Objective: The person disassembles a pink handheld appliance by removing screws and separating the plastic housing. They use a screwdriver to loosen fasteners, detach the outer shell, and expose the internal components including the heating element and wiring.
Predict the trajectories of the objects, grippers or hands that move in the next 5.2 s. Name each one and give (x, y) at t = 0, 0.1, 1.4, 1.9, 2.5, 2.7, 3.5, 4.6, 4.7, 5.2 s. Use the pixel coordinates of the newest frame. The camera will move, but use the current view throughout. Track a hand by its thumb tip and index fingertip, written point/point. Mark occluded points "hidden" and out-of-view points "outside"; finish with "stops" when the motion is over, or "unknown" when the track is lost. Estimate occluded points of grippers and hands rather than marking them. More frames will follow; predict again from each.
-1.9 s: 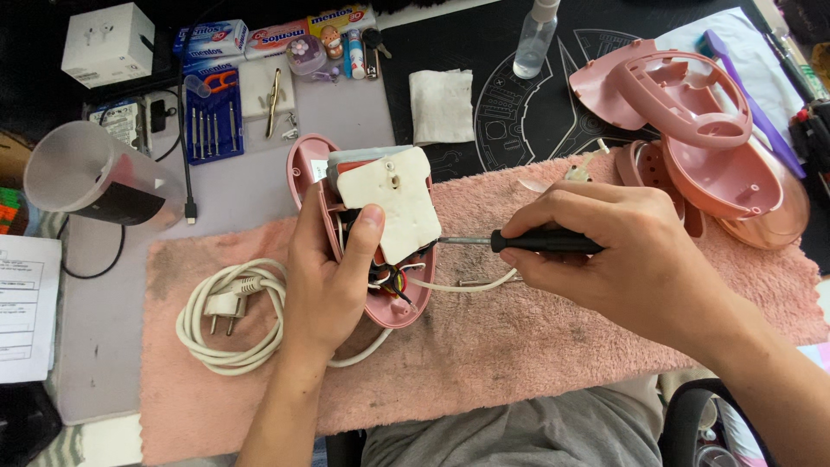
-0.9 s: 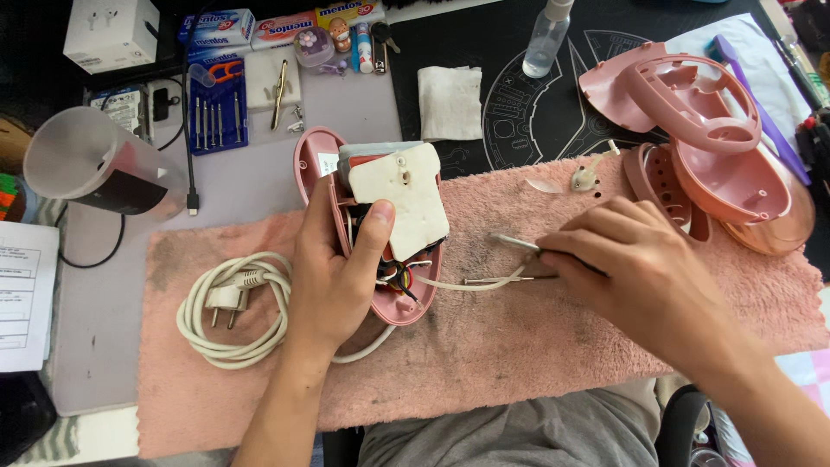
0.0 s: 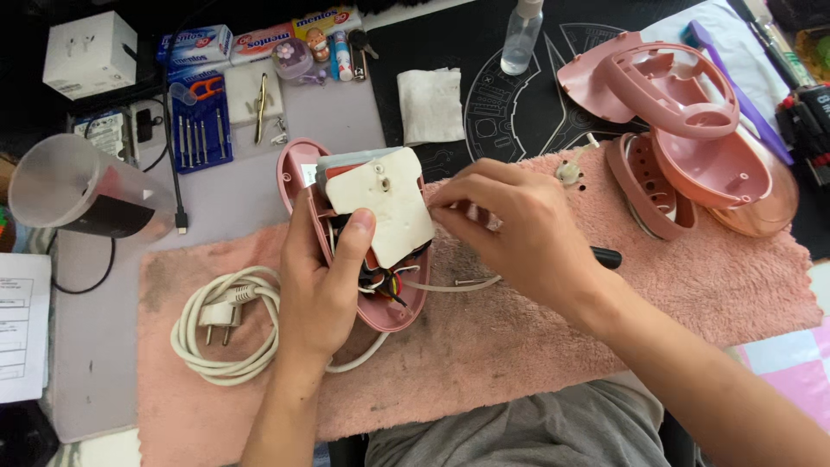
pink appliance housing: (363, 259) (361, 261) (329, 258) (329, 263) (306, 255) (298, 256) (324, 258) (345, 257) (348, 257) (339, 255)
black and red heating element block: (368, 218) (365, 219) (340, 222) (340, 226) (330, 227) (323, 228) (350, 223) (366, 214) stops
white T-shaped insulation pad: (385, 204) (382, 205) (373, 210) (371, 212) (374, 214) (369, 215) (376, 217) (477, 113) stops
small silver screw: hidden hidden (408, 201) (418, 171) (251, 111) hidden hidden hidden hidden hidden
left hand: (361, 213)/(360, 179) (358, 211)/(356, 174) (322, 217)/(335, 191) (324, 218)/(336, 193) (319, 221)/(326, 199) (314, 223)/(328, 199) (318, 210)/(343, 224) (305, 206)/(350, 205) (302, 210)/(339, 178) (299, 208)/(345, 196)
right hand: (436, 207)/(438, 202) (428, 211)/(420, 200) (408, 216)/(413, 207) (420, 173)/(419, 169) (273, 111)/(266, 113) (265, 91)/(258, 91) (384, 233)/(392, 175) (541, 278)/(527, 268) (539, 282)/(516, 269) (535, 216)/(524, 196)

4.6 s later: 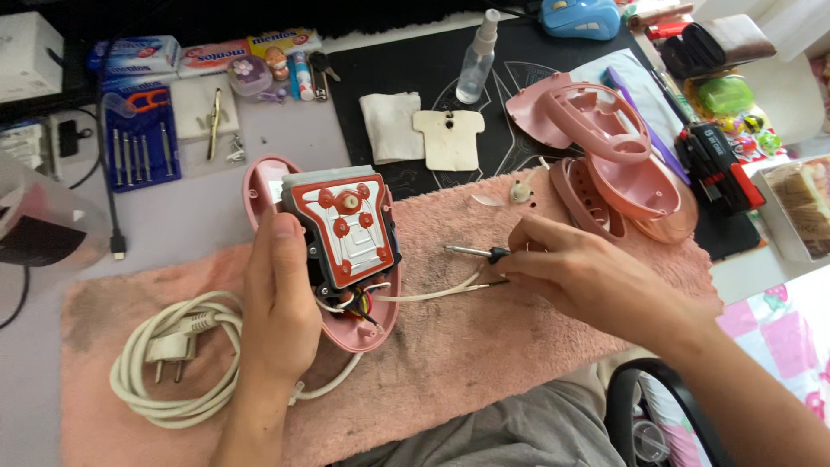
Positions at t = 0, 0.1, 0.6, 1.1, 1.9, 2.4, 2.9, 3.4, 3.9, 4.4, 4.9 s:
pink appliance housing: (324, 272) (328, 272) (319, 271) (313, 271) (275, 271) (286, 268) (279, 269) (282, 272) (307, 270) (323, 268) (312, 271)
black and red heating element block: (345, 228) (347, 229) (345, 230) (340, 233) (311, 235) (323, 233) (316, 233) (314, 234) (338, 230) (356, 231) (348, 236)
black-handled screwdriver: (499, 256) (499, 256) (499, 256) (499, 256) (499, 256) (499, 256) (499, 256) (499, 256) (512, 261) (496, 260) (438, 255)
small white spacer: hidden hidden (490, 214) (457, 197) (413, 174) stops
left hand: (284, 221)/(326, 221) (283, 225)/(315, 193) (279, 223)/(321, 211) (279, 221)/(327, 215) (254, 224)/(298, 216) (266, 225)/(311, 214) (261, 225)/(308, 214) (258, 225)/(308, 227) (272, 222)/(335, 219) (288, 232)/(343, 249) (280, 233)/(337, 211)
right hand: (511, 285)/(496, 277) (508, 288)/(486, 278) (502, 228)/(491, 210) (409, 177)/(404, 173) (249, 137)/(257, 143) (262, 133)/(261, 136) (256, 115)/(267, 119) (234, 104)/(220, 98) (535, 282)/(521, 250) (523, 263)/(507, 237) (467, 258)/(447, 231)

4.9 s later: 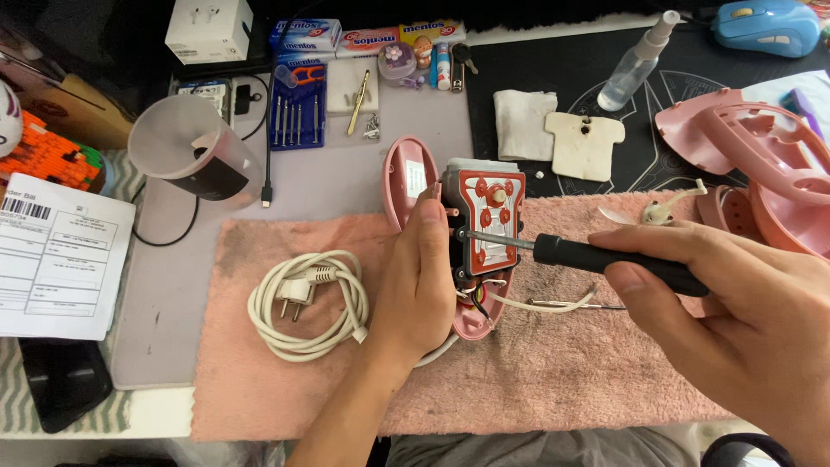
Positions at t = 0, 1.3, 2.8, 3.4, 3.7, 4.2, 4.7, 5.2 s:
black-handled screwdriver: (586, 257) (572, 253) (558, 240) (602, 286) (590, 289) (567, 282) (538, 274) (556, 261)
left hand: (432, 205)/(476, 196) (452, 210)/(480, 201) (436, 203)/(479, 189) (438, 203)/(451, 161) (436, 204)/(450, 164) (434, 207)/(433, 166) (433, 206)/(447, 161) (444, 220)/(475, 188)
right hand: (618, 266)/(599, 234) (590, 260)/(571, 249) (562, 261)/(563, 186) (579, 310)/(582, 268) (571, 312)/(567, 275) (559, 300)/(563, 271) (551, 307)/(540, 278) (560, 274)/(549, 275)

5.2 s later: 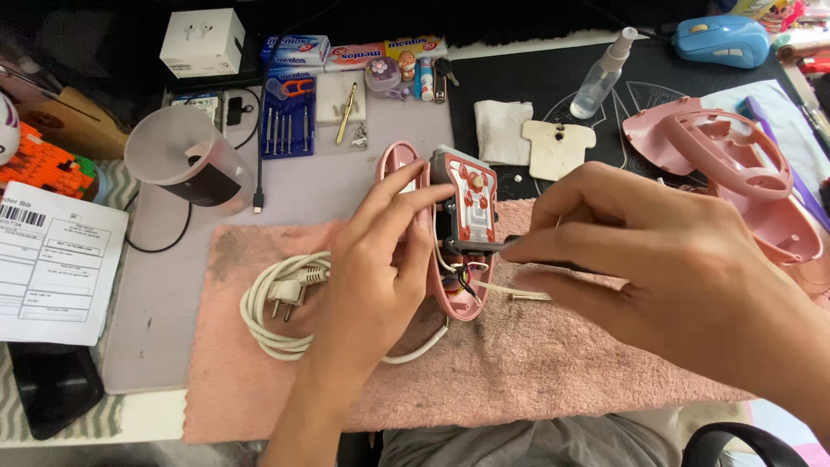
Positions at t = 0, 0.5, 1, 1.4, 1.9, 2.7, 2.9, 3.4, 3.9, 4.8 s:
pink appliance housing: (431, 244) (442, 267) (455, 261) (458, 263) (450, 268) (452, 270) (450, 270) (448, 246) (436, 243) (441, 242)
black and red heating element block: (467, 201) (476, 205) (491, 214) (495, 215) (489, 212) (487, 205) (483, 203) (471, 203) (457, 204) (452, 210)
black-handled screwdriver: (521, 246) (555, 234) (574, 220) (599, 217) (578, 236) (571, 228) (579, 226) (537, 255) (515, 256) (453, 337)
small silver screw: (450, 244) hidden hidden hidden hidden hidden hidden hidden hidden (422, 255)
left hand: (422, 213)/(450, 185) (458, 210)/(462, 192) (481, 186)/(480, 201) (465, 182)/(461, 195) (485, 188)/(460, 186) (474, 240)/(456, 231) (458, 255)/(449, 233) (460, 249)/(437, 253) (416, 274)/(433, 246) (425, 239)/(412, 253)
right hand: (525, 257)/(515, 258) (536, 251)/(525, 228) (571, 210)/(580, 234) (578, 242)/(564, 220) (564, 247)/(550, 243) (559, 242)/(547, 201) (569, 253)/(554, 221) (518, 266)/(519, 235) (479, 251)/(471, 213) (440, 306)/(436, 265)

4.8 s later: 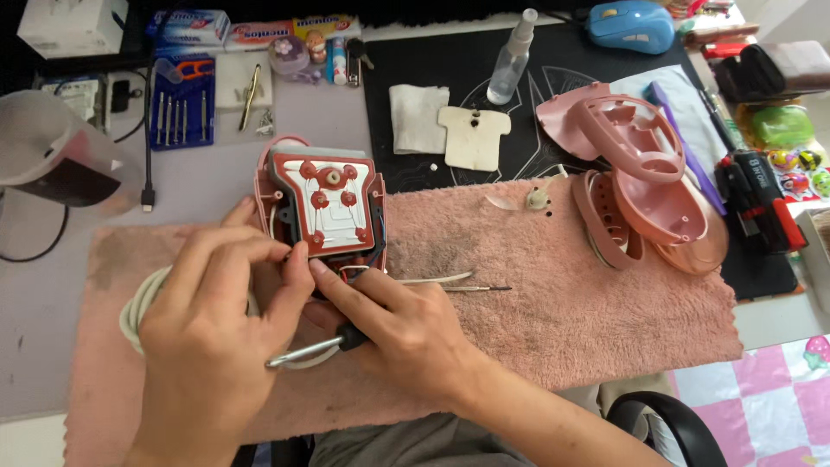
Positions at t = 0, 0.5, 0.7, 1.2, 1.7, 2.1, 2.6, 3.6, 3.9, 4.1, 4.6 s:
pink appliance housing: (318, 240) (325, 240) (329, 237) (325, 239) (322, 241) (308, 248) (313, 246) (303, 247) (296, 246) (296, 238) (292, 238)
black and red heating element block: (329, 205) (348, 203) (354, 204) (351, 204) (345, 204) (334, 207) (335, 209) (320, 204) (300, 200) (299, 194) (293, 192)
black-handled screwdriver: (340, 341) (355, 338) (359, 337) (359, 339) (350, 340) (342, 343) (341, 344) (333, 341) (320, 339) (324, 333) (316, 332)
small silver screw: (288, 257) hidden hidden hidden hidden hidden hidden hidden (235, 113) (252, 119) hidden
left hand: (291, 239)/(276, 255) (238, 259)/(271, 284) (276, 252)/(284, 275) (273, 243)/(283, 269) (338, 245)/(273, 271) (280, 262)/(248, 285) (275, 251)/(301, 263) (210, 137)/(208, 141) (240, 118)/(213, 142) (246, 132)/(242, 129) (229, 130)/(255, 118)
right hand: (329, 308)/(317, 265) (349, 296)/(330, 269) (348, 306)/(331, 273) (337, 313)/(330, 273) (359, 308)/(328, 276) (344, 304)/(321, 269) (382, 312)/(321, 271) (352, 307)/(318, 275) (337, 299)/(320, 274) (341, 294)/(321, 271) (342, 288)/(327, 266)

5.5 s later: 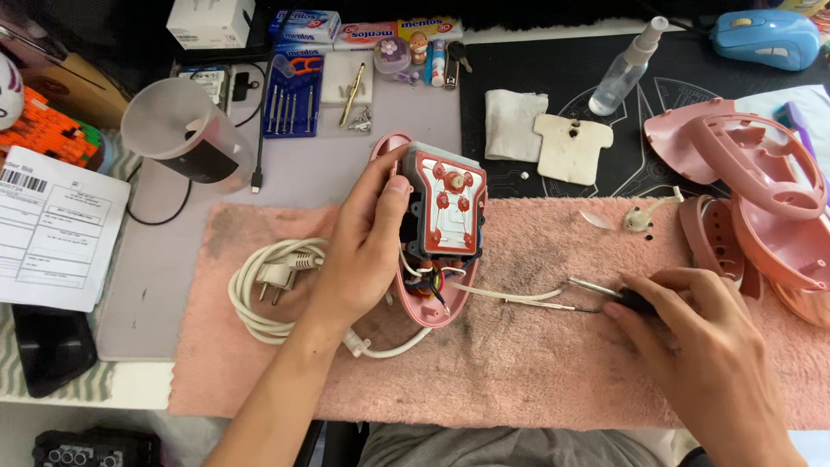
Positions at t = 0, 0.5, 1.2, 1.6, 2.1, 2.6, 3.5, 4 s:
pink appliance housing: (415, 246) (413, 255) (427, 241) (424, 236) (436, 236) (447, 214) stops
black and red heating element block: (447, 205) (451, 221) (515, 269) (549, 323) (548, 340) (560, 346) stops
black-handled screwdriver: (628, 298) (660, 314) (660, 314) (660, 314) (660, 314) (660, 314) (722, 332) (729, 329)
small white spacer: hidden hidden hidden (525, 278) hidden hidden hidden (585, 301)
left hand: (399, 181)/(417, 151) (396, 191)/(427, 157) (386, 207)/(426, 174) (371, 198)/(404, 166) (409, 198)/(428, 168) (534, 341)/(565, 292) (572, 310)/(560, 303) (579, 309)/(583, 297)
right hand: (616, 310)/(624, 277) (502, 304)/(515, 239) (493, 291)/(536, 192) (542, 359)/(589, 261) (542, 382)/(569, 296) (658, 337)/(679, 294) (695, 328)/(699, 309) (686, 339)/(684, 314)

